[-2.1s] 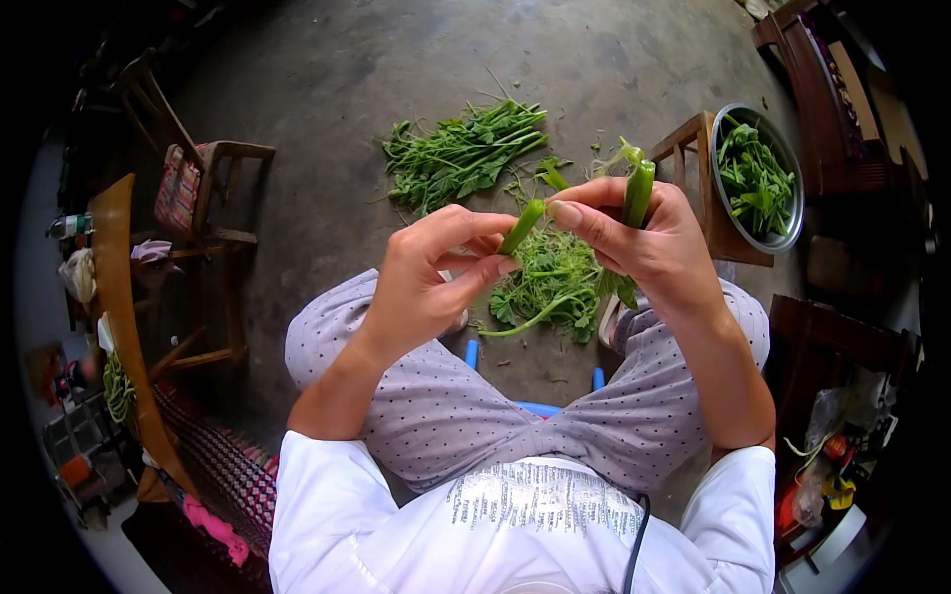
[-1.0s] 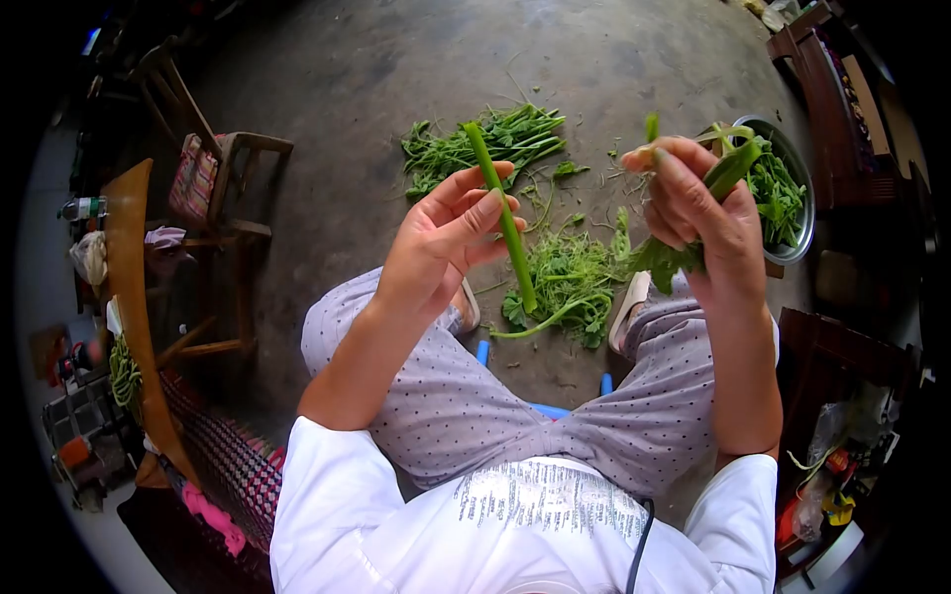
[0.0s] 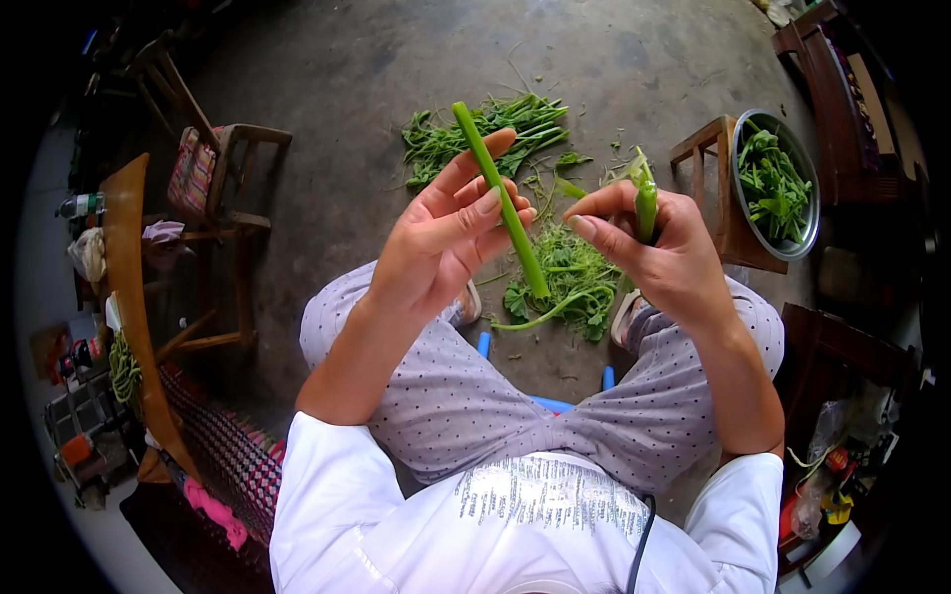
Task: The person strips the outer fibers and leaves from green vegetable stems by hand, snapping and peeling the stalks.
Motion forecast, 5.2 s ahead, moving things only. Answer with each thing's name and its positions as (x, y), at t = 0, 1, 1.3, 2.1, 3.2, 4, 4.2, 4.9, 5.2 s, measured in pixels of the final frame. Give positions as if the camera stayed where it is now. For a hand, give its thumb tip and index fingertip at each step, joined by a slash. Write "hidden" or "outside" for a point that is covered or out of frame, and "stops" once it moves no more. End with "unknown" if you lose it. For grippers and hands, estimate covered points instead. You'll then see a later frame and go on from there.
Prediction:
bare green stalk: (502, 199) (488, 176) (494, 181) (515, 209) (501, 185) (620, 172) (841, 147) hidden hidden
leafy green vine shoot: (643, 205) (587, 241) (586, 237) (719, 184) (580, 236) (631, 195) (634, 207) (594, 186) (552, 200)
left hand: (489, 202)/(503, 137) (493, 190)/(479, 129) (494, 192)/(486, 129) (516, 221)/(520, 154) (504, 200)/(490, 141) (627, 173)/(614, 108) (829, 105)/(786, 48) (587, 182)/(587, 160) (539, 199)/(560, 178)
right hand: (582, 229)/(580, 224) (555, 258)/(564, 251) (558, 257)/(564, 244) (702, 133)/(678, 142) (552, 254)/(570, 246) (603, 208)/(600, 203) (612, 216)/(604, 206) (632, 253)/(632, 213) (619, 201)/(625, 165)

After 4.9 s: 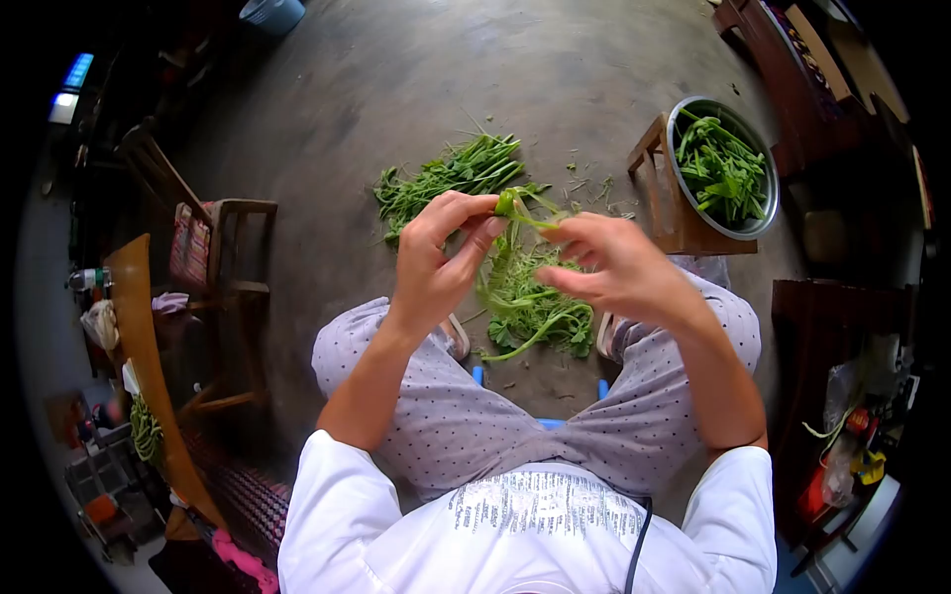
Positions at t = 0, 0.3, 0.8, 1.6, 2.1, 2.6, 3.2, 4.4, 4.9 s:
leafy green vine shoot: (508, 223) (474, 242) (472, 269) (457, 277) (416, 252) (363, 263) (455, 265) (513, 192) (496, 206)
left hand: (500, 222)/(499, 203) (465, 243)/(475, 224) (467, 255)/(476, 242) (422, 228)/(438, 211) (348, 207)/(355, 192) (300, 221)/(300, 202) (420, 240)/(412, 205) (462, 264)/(456, 232) (435, 251)/(442, 237)
right hand: (549, 272)/(551, 237) (515, 234)/(521, 202) (510, 237)/(501, 231) (508, 252)/(494, 251) (527, 277)/(535, 279) (606, 297)/(615, 292) (476, 281)/(471, 263) (490, 249)/(490, 240) (482, 245)/(481, 239)

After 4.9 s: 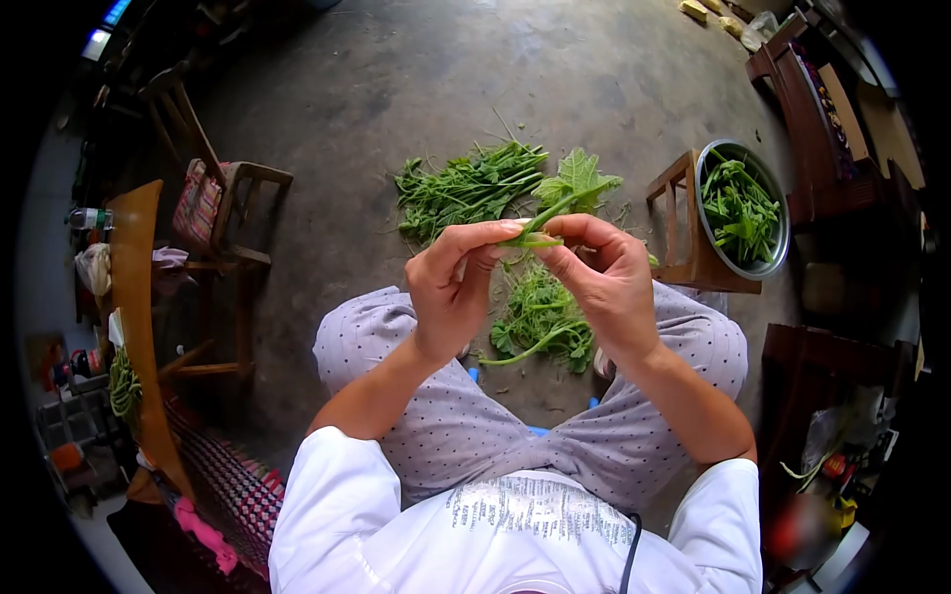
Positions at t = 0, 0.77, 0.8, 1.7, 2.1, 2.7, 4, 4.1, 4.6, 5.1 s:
leafy green vine shoot: (562, 208) (557, 213) (555, 214) (546, 268) (564, 290) (515, 270) (519, 237) stops
left hand: (496, 240)/(508, 227) (489, 241)/(503, 223) (486, 239)/(499, 220) (510, 258)/(529, 240) (503, 242)/(511, 224) (429, 198)/(446, 183) (507, 243)/(515, 243) (519, 252)/(530, 242) (516, 248)/(530, 249) (526, 258)/(534, 254)
right hand: (544, 242)/(541, 236) (551, 249)/(559, 234) (555, 245)/(564, 231) (558, 270)/(557, 254) (566, 264)/(569, 247) (595, 259)/(590, 250) (539, 274)/(532, 272) (541, 274)/(531, 272) (549, 276)/(548, 269) (550, 278)/(550, 268)

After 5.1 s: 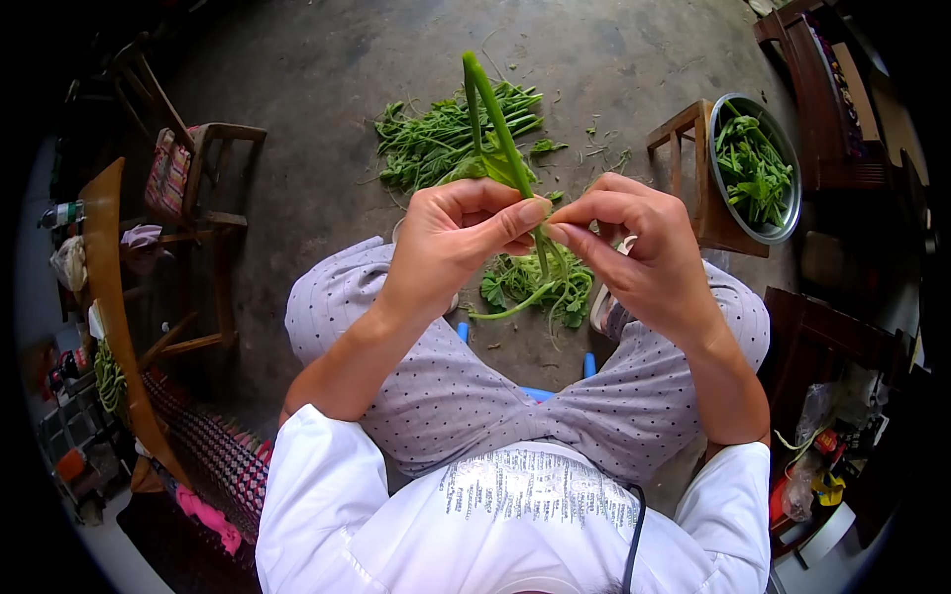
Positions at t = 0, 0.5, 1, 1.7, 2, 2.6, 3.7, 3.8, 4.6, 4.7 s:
leafy green vine shoot: (523, 184) (523, 185) (522, 185) (526, 186) (526, 186) (529, 188) (540, 242) (524, 232) (521, 198) (522, 198)
left hand: (532, 208)/(539, 203) (531, 207)/(536, 205) (532, 205)/(535, 204) (530, 202)/(537, 202) (526, 200)/(539, 203) (533, 205)/(537, 208) (545, 268)/(550, 266) (530, 246)/(536, 246) (520, 223)/(533, 211) (525, 221)/(535, 212)
right hand: (563, 233)/(562, 221) (560, 232)/(563, 225) (556, 233)/(563, 228) (565, 228)/(570, 218) (569, 223)/(566, 211) (562, 233)/(573, 225) (802, 112)/(779, 94) (792, 120)/(765, 104) (556, 243)/(555, 231) (552, 239)/(551, 230)

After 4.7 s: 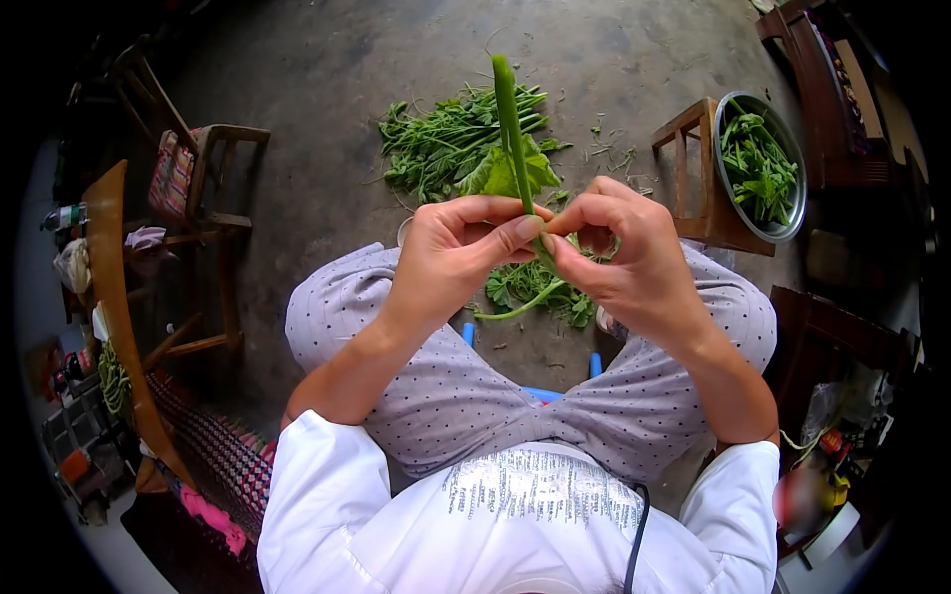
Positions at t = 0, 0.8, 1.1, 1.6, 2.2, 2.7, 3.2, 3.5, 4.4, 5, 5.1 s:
leafy green vine shoot: (526, 198) (526, 194) (528, 193) (546, 213) (529, 212) (527, 197) (523, 193) (523, 192) stops
left hand: (528, 220)/(539, 211) (527, 213)/(537, 204) (529, 216)/(539, 204) (544, 235)/(556, 224) (529, 220)/(539, 200) (528, 213)/(536, 187) (524, 213)/(530, 180) (525, 214)/(530, 180) (528, 217)/(533, 177) stops
right hand: (556, 239)/(556, 230) (556, 236)/(556, 227) (559, 239)/(562, 229) (667, 123)/(642, 128) (609, 234)/(599, 222) (560, 226)/(560, 217) (555, 224)/(555, 215) (557, 225)/(557, 216) (560, 223)/(557, 211) (570, 211)/(569, 196) (568, 209)/(567, 197)

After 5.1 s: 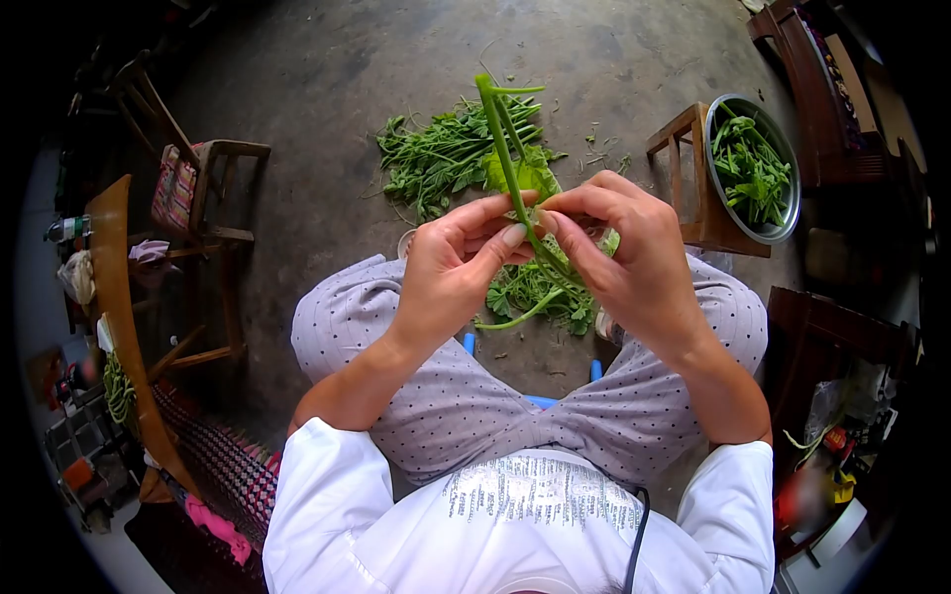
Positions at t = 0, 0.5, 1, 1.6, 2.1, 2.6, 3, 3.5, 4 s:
leafy green vine shoot: (520, 208) (537, 226) (543, 251) (522, 214) (513, 217) (515, 216) (515, 210) (537, 246) (525, 272)
left hand: (522, 229)/(529, 193) (535, 242)/(544, 206) (536, 266)/(557, 243) (511, 226)/(524, 186) (506, 211)/(522, 203) (511, 216)/(526, 204) (519, 218)/(530, 205) (534, 248)/(545, 240) (519, 267)/(528, 259)
right hand: (555, 223)/(555, 211) (586, 177)/(580, 172) (823, 127)/(795, 89) (553, 234)/(554, 222) (538, 232)/(539, 238) (534, 242)/(540, 238) (544, 236)/(552, 226) (644, 131)/(615, 131) (807, 129)/(790, 108)

